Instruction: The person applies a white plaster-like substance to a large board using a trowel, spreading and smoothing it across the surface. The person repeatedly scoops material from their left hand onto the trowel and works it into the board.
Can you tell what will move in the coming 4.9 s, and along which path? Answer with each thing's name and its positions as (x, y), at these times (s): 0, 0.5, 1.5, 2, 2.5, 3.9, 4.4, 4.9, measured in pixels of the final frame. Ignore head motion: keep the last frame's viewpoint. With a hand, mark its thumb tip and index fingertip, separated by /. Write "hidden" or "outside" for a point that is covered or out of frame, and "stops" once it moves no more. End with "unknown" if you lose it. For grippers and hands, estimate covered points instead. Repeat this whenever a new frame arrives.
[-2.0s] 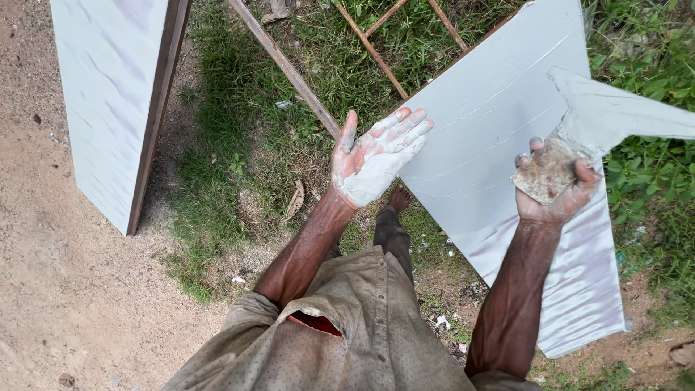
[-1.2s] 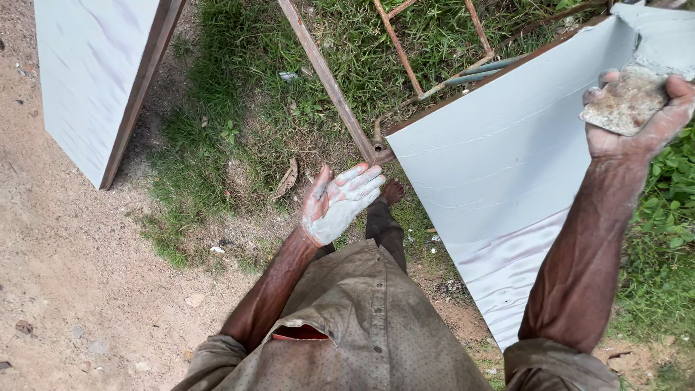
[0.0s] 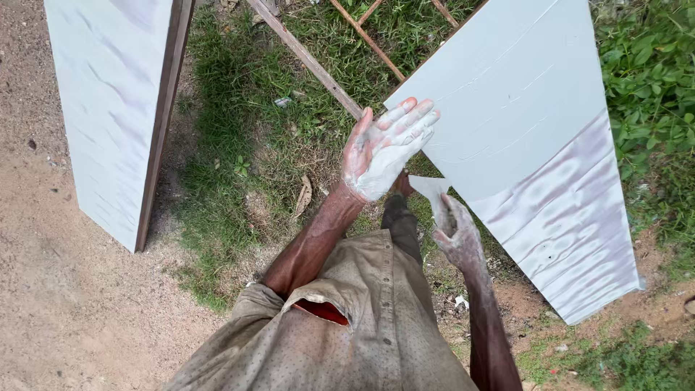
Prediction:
plaster-coated wide-blade trowel: (437, 199) (596, 124) (567, 90) (522, 173) (543, 68) (530, 3) (403, 110) (417, 189)
left hand: (365, 109)/(412, 104) (390, 126)/(418, 128) (395, 85)/(435, 71) (380, 107)/(425, 107) (338, 155)/(364, 163) (336, 154)/(362, 161) (308, 167)/(332, 174) (324, 124)/(368, 132)
right hand: (434, 231)/(446, 195) (589, 153)/(607, 128) (585, 126)/(540, 96) (519, 191)/(505, 188) (523, 95)/(545, 78) (514, 14)/outside (389, 126)/(410, 112) (406, 183)/(375, 165)

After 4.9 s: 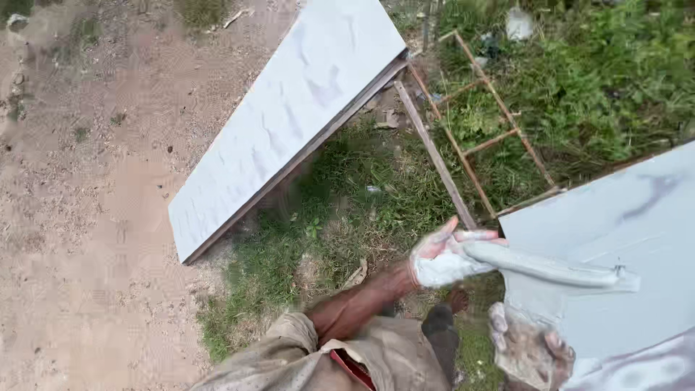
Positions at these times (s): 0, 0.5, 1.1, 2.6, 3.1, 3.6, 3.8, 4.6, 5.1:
plaster-coated wide-blade trowel: (538, 304) (445, 268) (510, 346) (666, 320) (556, 347) (516, 333) (529, 355) (654, 219) (630, 215)
left hand: (452, 217)/(491, 237) (401, 201)/(453, 192) (548, 264)/(577, 281) (548, 325)/(525, 326) (494, 323)/(483, 325) (484, 285)/(473, 291) (524, 295)/(533, 317) (464, 271)/(475, 283) (455, 275)/(468, 288)
right hand: (529, 294)/(493, 267) (436, 303)/(457, 261) (529, 359)/(518, 355) (646, 333)/(677, 323) (525, 347)/(563, 355) (489, 351)/(525, 340) (499, 378)/(538, 359) (641, 221)/(668, 219) (622, 205)/(640, 218)

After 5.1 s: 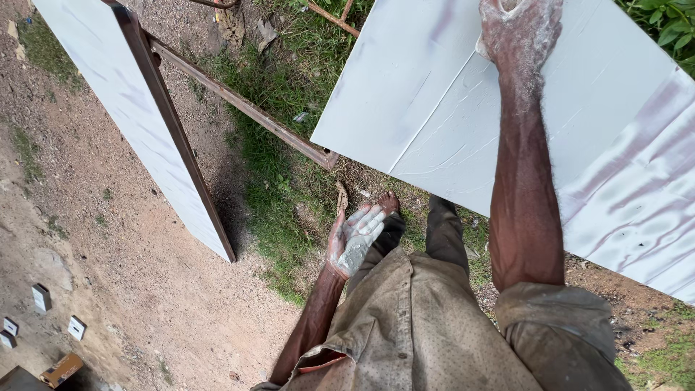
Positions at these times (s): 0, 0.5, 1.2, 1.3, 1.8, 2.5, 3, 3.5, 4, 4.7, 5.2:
plaster-coated wide-blade trowel: (507, 3) (470, 110) (417, 260) (431, 287) (411, 248) (644, 150) (639, 56) outside (536, 237) (474, 325) (644, 139)
left hand: (339, 210)/(369, 205) (330, 218)/(359, 214) (335, 211)/(362, 197) (352, 207)/(390, 203) (366, 188)/(414, 172) (430, 126)/(493, 122) (375, 184)/(418, 177) (330, 181)/(373, 150) (347, 189)/(414, 174) (465, 272)/(482, 249) (454, 222)/(461, 216)

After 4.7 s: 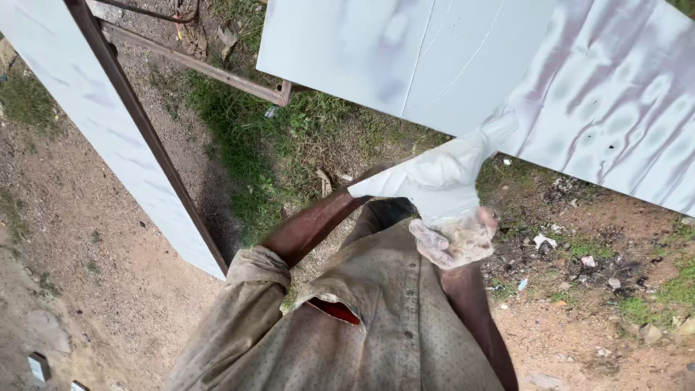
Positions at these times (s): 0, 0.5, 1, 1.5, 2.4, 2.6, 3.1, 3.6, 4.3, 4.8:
plaster-coated wide-blade trowel: (445, 195) (574, 16) (564, 18) (535, 74) (429, 174) (431, 177) outside outside (458, 1) (418, 169)
left hand: (429, 156)/(447, 147) (414, 126)/(425, 133) (436, 127)/(448, 138) (425, 142)/(437, 150) (414, 134)/(442, 143) (405, 131)/(435, 128) (360, 128)/(388, 125) (358, 161)/(382, 161) (347, 168)/(372, 169) (345, 176)/(361, 171)
right hand: (496, 214)/(438, 216) (567, 39)/(575, 28) (556, 31)/(567, 20) (512, 108)/(545, 76) (421, 206)/(438, 170) (423, 214)/(437, 176) (459, 31)/outside outside (453, 25)/(465, 2) (414, 191)/(426, 165)

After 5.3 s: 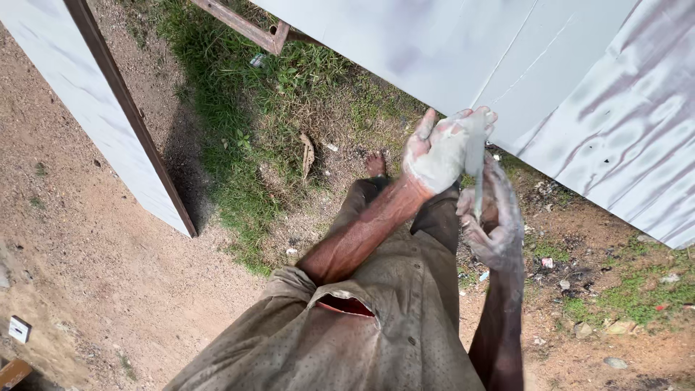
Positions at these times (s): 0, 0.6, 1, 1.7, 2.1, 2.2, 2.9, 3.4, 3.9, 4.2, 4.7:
plaster-coated wide-blade trowel: (477, 161) (524, 144) (506, 195) (645, 78) (628, 34) (626, 34) (574, 91) (484, 153) (485, 174) (496, 166) outside
left hand: (430, 102)/(473, 100) (475, 75)/(511, 86) (553, 109)/(584, 122) (493, 89)/(500, 106) (466, 144)/(474, 158) (469, 145)/(478, 160) (455, 157)/(464, 171) (412, 156)/(418, 163) (467, 128)/(490, 136) (455, 74)/(489, 77) (393, 138)/(414, 143)
right hand: (467, 214)/(476, 170) (530, 167)/(523, 141) (537, 168)/(517, 175) (645, 96)/(641, 87) (614, 44)/(628, 41) (610, 45)/(632, 37) (544, 123)/(583, 95) (454, 168)/(492, 156) (464, 213)/(491, 178) (488, 191)/(506, 157) outside

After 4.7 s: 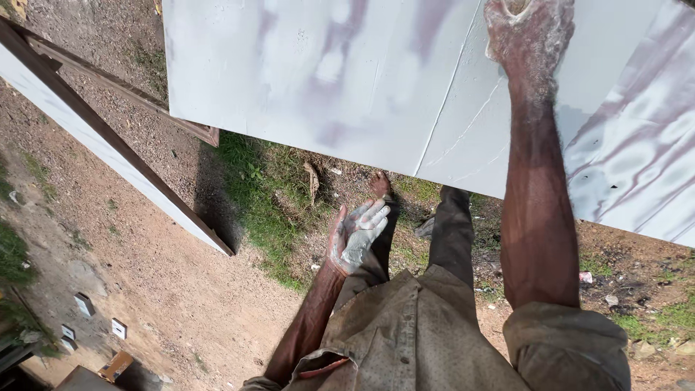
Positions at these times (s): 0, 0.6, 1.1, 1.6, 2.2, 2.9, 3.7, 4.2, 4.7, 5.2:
plaster-coated wide-blade trowel: (515, 4) (510, 14) (452, 156) (473, 299) (535, 257) (649, 110) (620, 86) (549, 177) (485, 226) (568, 286)
left hand: (342, 205)/(373, 200) (341, 203)/(372, 202) (334, 213)/(366, 212) (406, 202)/(441, 202) (477, 174)/(542, 155) (482, 179)/(510, 182) (453, 217)/(474, 220) (430, 220)/(457, 224) (434, 208)/(460, 207) (550, 204)/(561, 208)
right hand: (496, 8)/outside (498, 19)/(514, 15) (437, 185)/(460, 156) (486, 340)/(467, 287) (528, 287)/(554, 243) (630, 139)/(654, 111) (597, 101)/(641, 72) (519, 198)/(559, 177) (465, 246)/(498, 227) (617, 302)/(583, 318)

